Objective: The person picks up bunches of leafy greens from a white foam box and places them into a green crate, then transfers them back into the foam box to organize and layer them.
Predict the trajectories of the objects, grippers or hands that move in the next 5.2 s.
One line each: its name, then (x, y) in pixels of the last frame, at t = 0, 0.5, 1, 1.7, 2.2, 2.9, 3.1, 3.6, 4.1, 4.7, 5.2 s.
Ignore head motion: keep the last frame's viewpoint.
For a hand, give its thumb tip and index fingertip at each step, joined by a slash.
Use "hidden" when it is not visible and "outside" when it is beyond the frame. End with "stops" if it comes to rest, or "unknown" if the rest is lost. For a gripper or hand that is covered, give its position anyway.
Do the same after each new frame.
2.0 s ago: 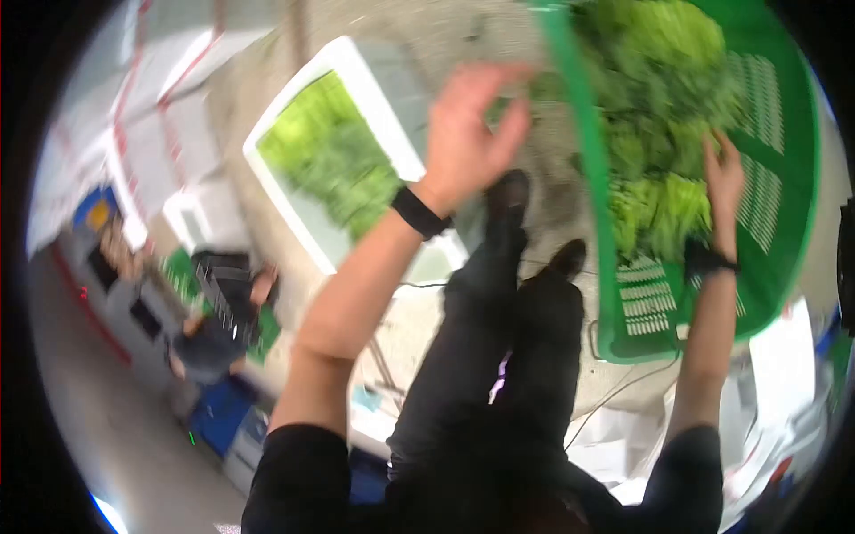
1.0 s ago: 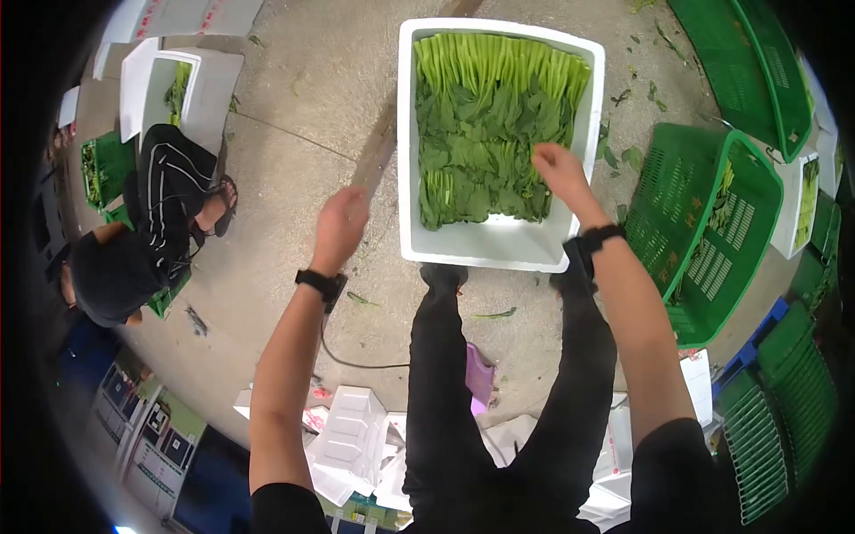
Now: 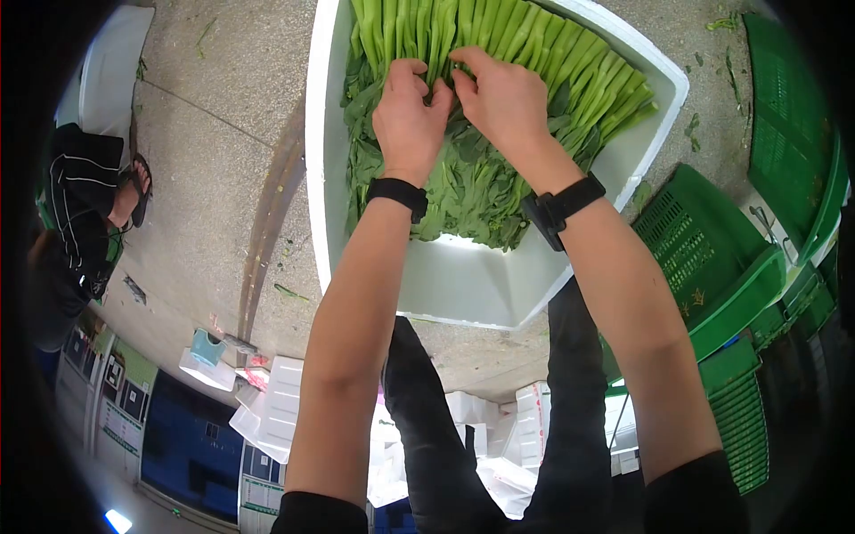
left hand: (440, 83)/(417, 72) (433, 84)/(413, 74) (431, 92)/(404, 76) (445, 149)/(440, 135) (371, 120)/(359, 114) (281, 197)/(284, 185) (231, 225)/(228, 211) (358, 100)/(362, 106) (358, 98)/(361, 109) (230, 201)/(210, 186) (429, 88)/(395, 72)
right hand: (461, 75)/(463, 64) (463, 71)/(464, 61) (472, 64)/(477, 53) (465, 133)/(476, 126) (686, 1)/(727, 13) (466, 70)/(462, 62) (457, 77)/(458, 72) (723, 80)/(762, 107) (674, 99)/(710, 103) (512, 83)/(525, 47) (474, 69)/(458, 39)

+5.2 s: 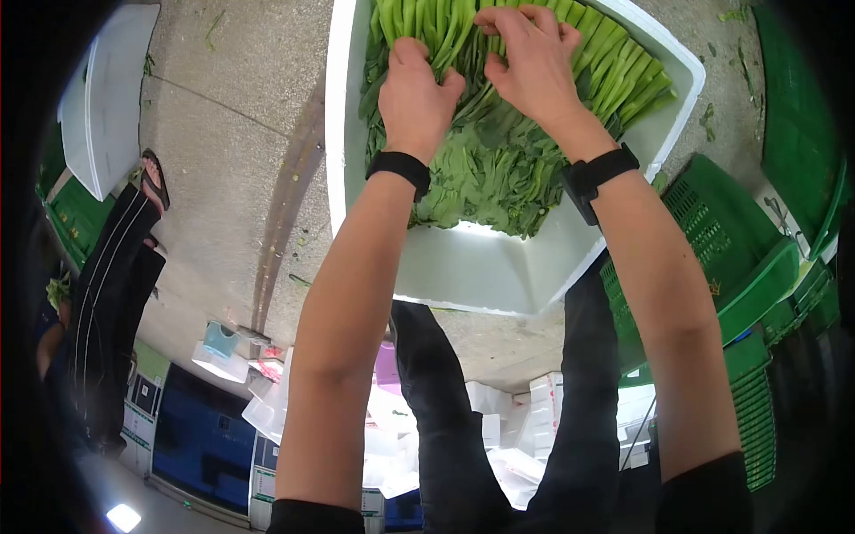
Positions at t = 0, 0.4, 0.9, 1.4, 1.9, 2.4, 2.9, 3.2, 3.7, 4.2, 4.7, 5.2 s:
left hand: (451, 71)/(417, 55) (448, 70)/(418, 55) (472, 77)/(421, 52) (459, 79)/(420, 53) (463, 76)/(418, 53) (467, 95)/(441, 65) (447, 59)/(426, 50) (424, 57)/(419, 52) (456, 56)/(425, 38) (460, 47)/(423, 30) (408, 112)/(371, 85) (510, 123)/(482, 71)
right hand: (497, 53)/(482, 23) (486, 64)/(485, 49) (496, 68)/(495, 50) (483, 66)/(489, 43) (487, 44)/(494, 20) outside outside (490, 44)/(480, 24) (486, 48)/(476, 24) (477, 34)/(478, 20) unknown

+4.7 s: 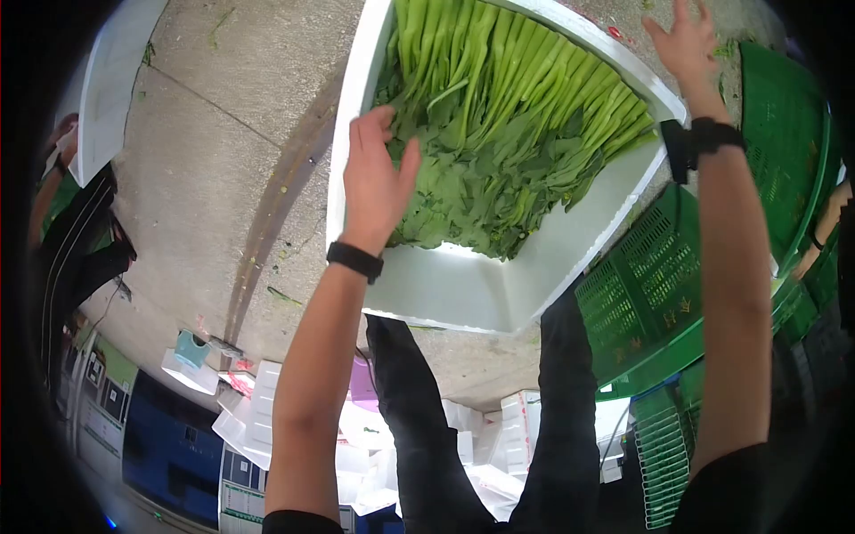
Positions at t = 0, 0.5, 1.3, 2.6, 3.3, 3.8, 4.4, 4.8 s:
left hand: (419, 139)/(386, 109) (508, 156)/(488, 107) (470, 78)/(456, 46) (614, 172)/(630, 148) (619, 172)/(629, 165) (576, 160)/(610, 145) (591, 148)/(609, 143) (582, 163)/(643, 153)
right hand: (663, 18)/outside (535, 74)/(537, 36) (579, 146)/(602, 129) (593, 191)/(603, 176) (582, 146)/(590, 143) (575, 169)/(629, 173) (579, 167)/(619, 151) (573, 158)/(607, 147)

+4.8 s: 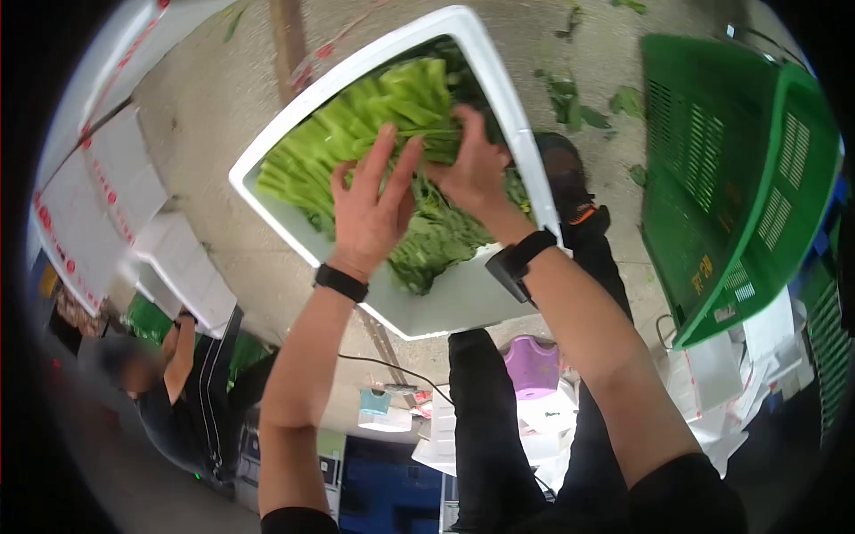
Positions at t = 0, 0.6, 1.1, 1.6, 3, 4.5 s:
large bunch of leafy greens: (371, 147) (378, 159) (374, 162) (366, 161) (370, 164) (419, 389)
left hand: (398, 189)/(413, 139) (332, 175)/(303, 198) (327, 188)/(304, 206) (327, 182)/(304, 193) (359, 189)/(305, 199) (367, 485)/(371, 419)
right hand: (424, 167)/(461, 113) (393, 166)/(449, 117) (424, 159)/(440, 130) (431, 149)/(438, 140) (441, 150)/(439, 145) (520, 470)/(491, 389)

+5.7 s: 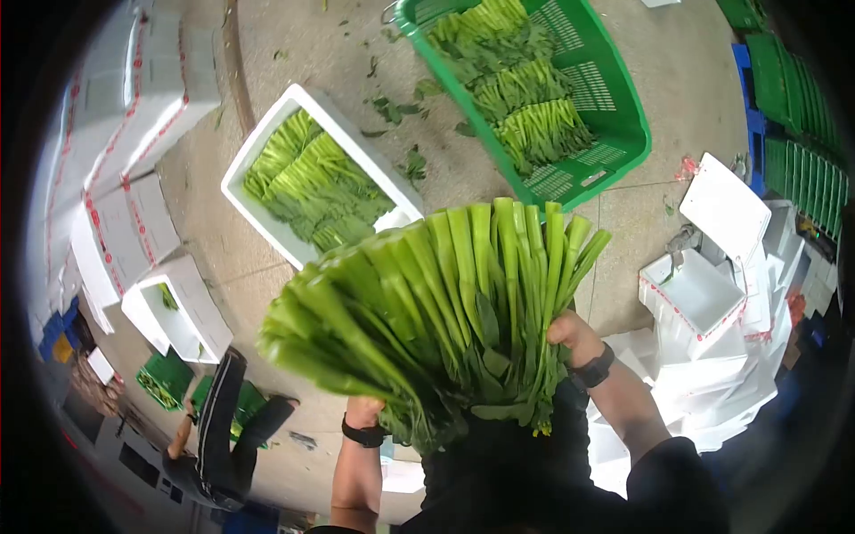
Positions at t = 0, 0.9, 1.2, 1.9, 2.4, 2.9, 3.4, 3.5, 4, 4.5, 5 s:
large bunch of leafy greens: (448, 314) (558, 68) (525, 72) (517, 67) (514, 66) (519, 66) (520, 69) stops
left hand: (379, 379)/(378, 342) (530, 101)/(524, 106) (509, 89)/(481, 98) (492, 84)/(475, 96) (489, 98)/(463, 91) (492, 102)/(479, 79) (515, 87)/(511, 80) (505, 89)/(501, 85) stops
right hand: (547, 342)/(510, 302) (593, 82)/(577, 87) (552, 74)/(551, 74) (501, 80)/(507, 75) (505, 85)/(514, 78) (507, 89)/(508, 76) (518, 89)/(525, 86) (520, 87)/(526, 84) (517, 87)/(521, 82) (517, 87)/(516, 79) (516, 88)/(513, 82)

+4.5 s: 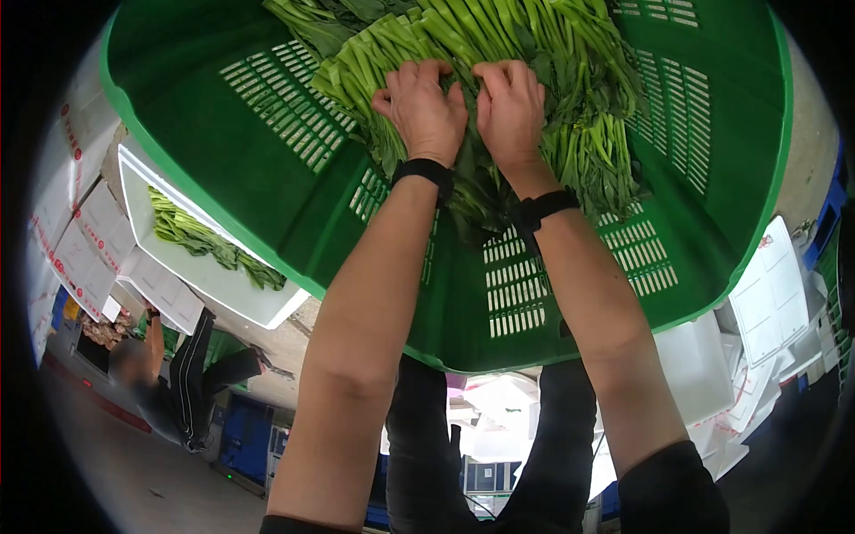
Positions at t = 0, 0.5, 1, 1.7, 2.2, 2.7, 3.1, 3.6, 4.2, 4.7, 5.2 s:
left hand: (459, 87)/(446, 71) (455, 79)/(445, 73) (461, 79)/(458, 64) (465, 68)/(451, 64) (454, 69)/(445, 66) (455, 76)/(449, 70) (444, 70)/(440, 67) (497, 76)/(493, 63) (498, 82)/(489, 72) (303, 335)/(308, 336) (352, 386)/(353, 379)
right hand: (484, 87)/(482, 70) (483, 88)/(475, 75) (488, 86)/(478, 73) (484, 77)/(482, 66) (464, 70)/(458, 55) (464, 72)/(460, 64) (543, 54)/(544, 52) (526, 51)/(528, 46) (536, 48)/(544, 42) (806, 150)/(795, 132) (797, 166)/(794, 160)

